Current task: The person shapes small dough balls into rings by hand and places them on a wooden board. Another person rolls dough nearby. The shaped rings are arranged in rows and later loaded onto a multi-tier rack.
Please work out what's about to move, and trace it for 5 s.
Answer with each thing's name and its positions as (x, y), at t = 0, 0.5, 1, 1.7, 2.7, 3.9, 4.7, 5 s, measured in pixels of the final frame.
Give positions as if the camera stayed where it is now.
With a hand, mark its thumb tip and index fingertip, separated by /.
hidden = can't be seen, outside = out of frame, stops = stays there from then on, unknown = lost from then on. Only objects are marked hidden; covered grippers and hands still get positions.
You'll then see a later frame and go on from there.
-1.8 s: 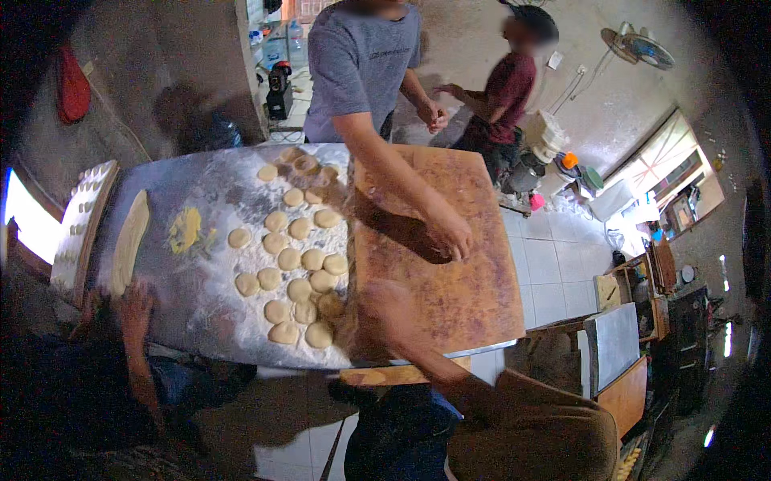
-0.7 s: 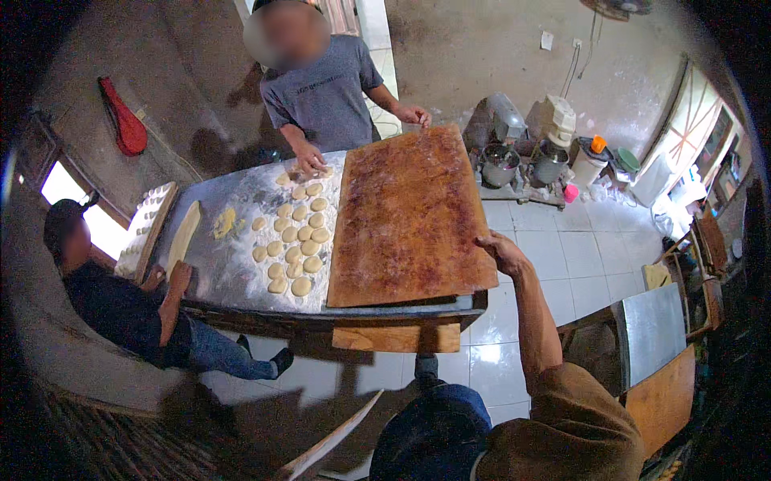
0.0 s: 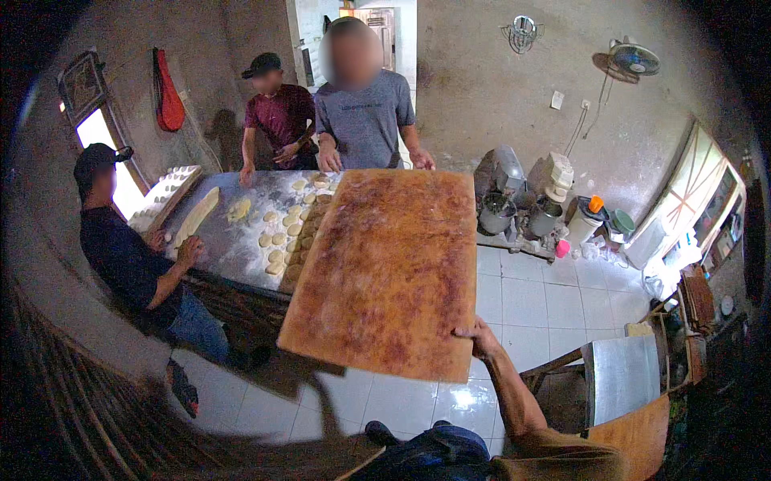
brown wooden board: (388, 271) (389, 379) (394, 400) (373, 347) hidden (360, 351) hidden hidden
flour-dusted wooden board: (277, 463) outside outside (273, 314) (402, 227) (402, 238) stops
left hand: (211, 393)/(206, 387) outside outside (145, 264)/(139, 272) (332, 249)/(321, 238) (308, 344)/(306, 346) (285, 340)/(285, 340) (279, 305)/(284, 305)
right hand: (455, 329)/(452, 312) (475, 391)/(461, 377) (445, 388)/(434, 375) (416, 345)/(417, 345) (467, 312)/(468, 296) (459, 351)/(457, 357) (302, 273)/(307, 266) (304, 277)/(311, 269)

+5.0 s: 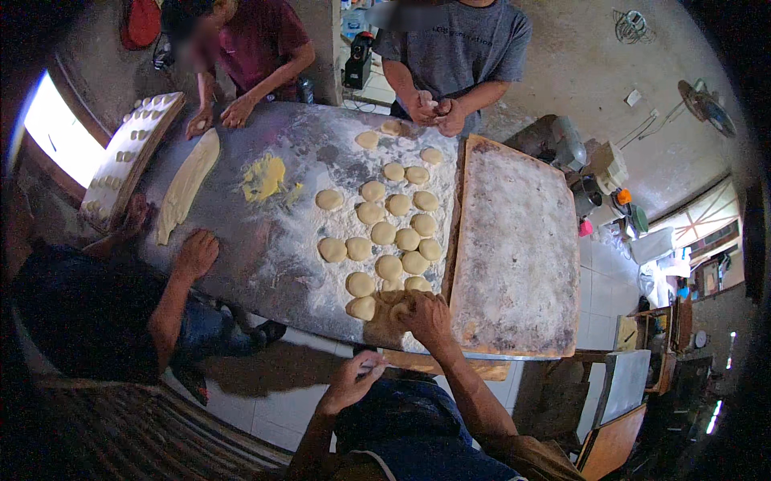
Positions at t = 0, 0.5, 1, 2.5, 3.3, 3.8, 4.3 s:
small dough piece: (400, 314) (432, 316) (455, 306) (486, 326) (468, 310) (484, 321) (471, 331)
left hand: (380, 366)/(380, 357) (429, 319)/(426, 309) (446, 308)/(449, 291) (478, 302)/(475, 311) (435, 280)/(443, 272) (477, 293)/(469, 301) (439, 310)/(439, 315)
right hand: (405, 314)/(416, 302) (432, 325)/(452, 295) (491, 285)/(469, 296) (509, 321)/(496, 337) (494, 293)/(478, 308) (503, 315)/(482, 324) (482, 342)/(478, 333)

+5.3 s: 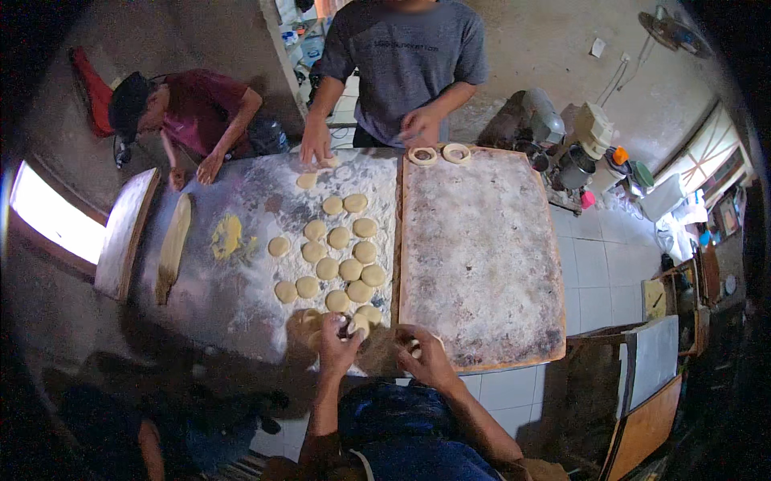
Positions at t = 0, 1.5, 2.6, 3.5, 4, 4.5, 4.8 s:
small dough piece: (355, 325) (369, 312) (446, 377) (482, 392) (478, 375) (472, 345) (471, 345)
left hand: (362, 329)/(346, 313) (365, 302)/(370, 316) (424, 350)/(427, 343) (459, 365)/(458, 369) (439, 339)/(437, 331) (458, 338)/(451, 328) (463, 344)/(458, 333)
right hand: (399, 347)/(402, 327) (382, 312)/(382, 329) (449, 374)/(442, 380) (484, 380)/(466, 386) (485, 372)/(476, 375) (478, 348)/(492, 333) (478, 343)/(488, 333)

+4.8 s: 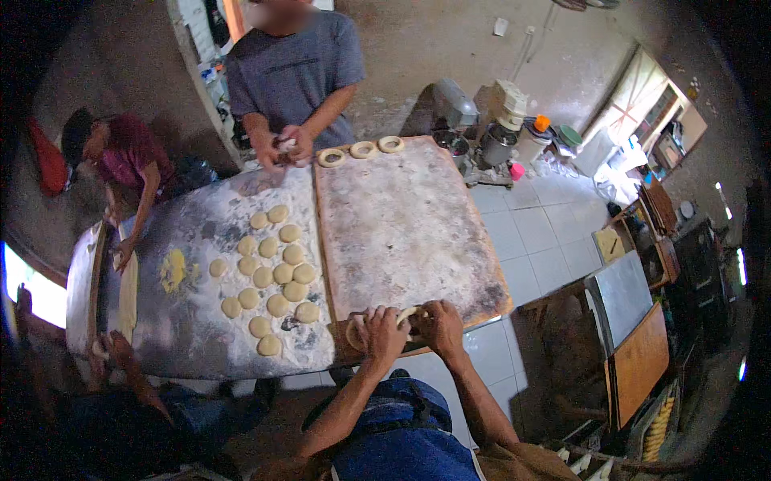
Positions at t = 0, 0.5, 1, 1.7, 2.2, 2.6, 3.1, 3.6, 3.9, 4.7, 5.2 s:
small dough piece: (307, 313) (314, 318) (300, 321) (293, 313) (329, 321) (352, 331) (397, 334) (435, 334) (442, 325) (450, 309) (453, 308)
left hand: (407, 324)/(400, 314) (318, 325)/(307, 305) (297, 324)/(295, 318) (283, 313)/(289, 300) (317, 298)/(320, 309) (354, 314)/(347, 310) (390, 320)/(383, 322) (432, 315)/(414, 313) (433, 302)/(429, 310) (436, 288)/(427, 291) (420, 309)/(411, 292)
right hand: (422, 320)/(429, 308) (354, 346)/(352, 331) (304, 329)/(310, 323) (307, 305)/(315, 298) (329, 301)/(336, 322) (357, 319)/(362, 331) (404, 331)/(399, 339) (438, 322)/(433, 336) (454, 317)/(445, 333) (464, 319)/(474, 310) (467, 319)/(474, 302)

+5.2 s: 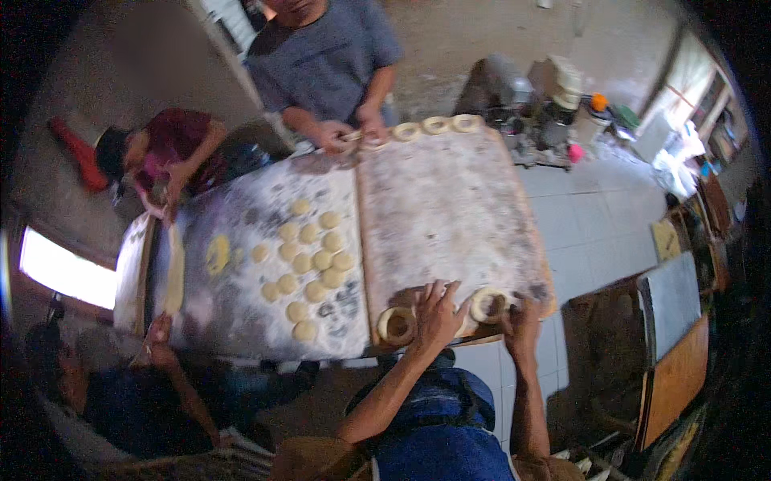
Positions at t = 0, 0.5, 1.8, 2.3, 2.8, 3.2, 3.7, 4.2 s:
small dough piece: (305, 331) (308, 331) (307, 325) (339, 318) (392, 315) (447, 316) (487, 320) (509, 314)
left hand: (453, 304)/(445, 285) (316, 339)/(303, 333) (311, 337)/(309, 313) (327, 296)/(341, 309) (389, 302)/(390, 311) (431, 298)/(431, 302) (481, 305)/(476, 298) (507, 297)/(499, 305)
right hand: (504, 316)/(513, 299) (413, 339)/(414, 327) (322, 310)/(322, 314) (339, 301)/(350, 322) (390, 311)/(402, 328) (448, 311)/(449, 327) (492, 310)/(485, 327) (525, 308)/(506, 323)

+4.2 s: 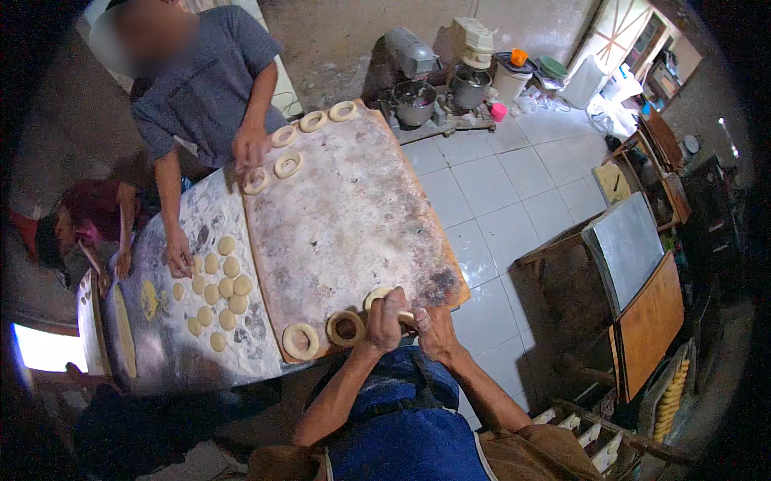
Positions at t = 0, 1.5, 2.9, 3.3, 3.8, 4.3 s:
small dough piece: (406, 315) (437, 286) stops
small dough piece: (242, 285) (242, 285) (236, 344) (236, 337) (259, 321) (289, 330)
left hand: (402, 297)/(400, 304) (400, 286)/(389, 267) (222, 346)/(225, 333) (224, 337)/(221, 323) (243, 315)/(252, 316) (279, 322)/(277, 321)
right hand: (415, 310)/(409, 324) (472, 309)/(476, 298) (228, 352)/(228, 316) (229, 325)/(245, 327) (238, 319)/(263, 335) (273, 330)/(290, 337)

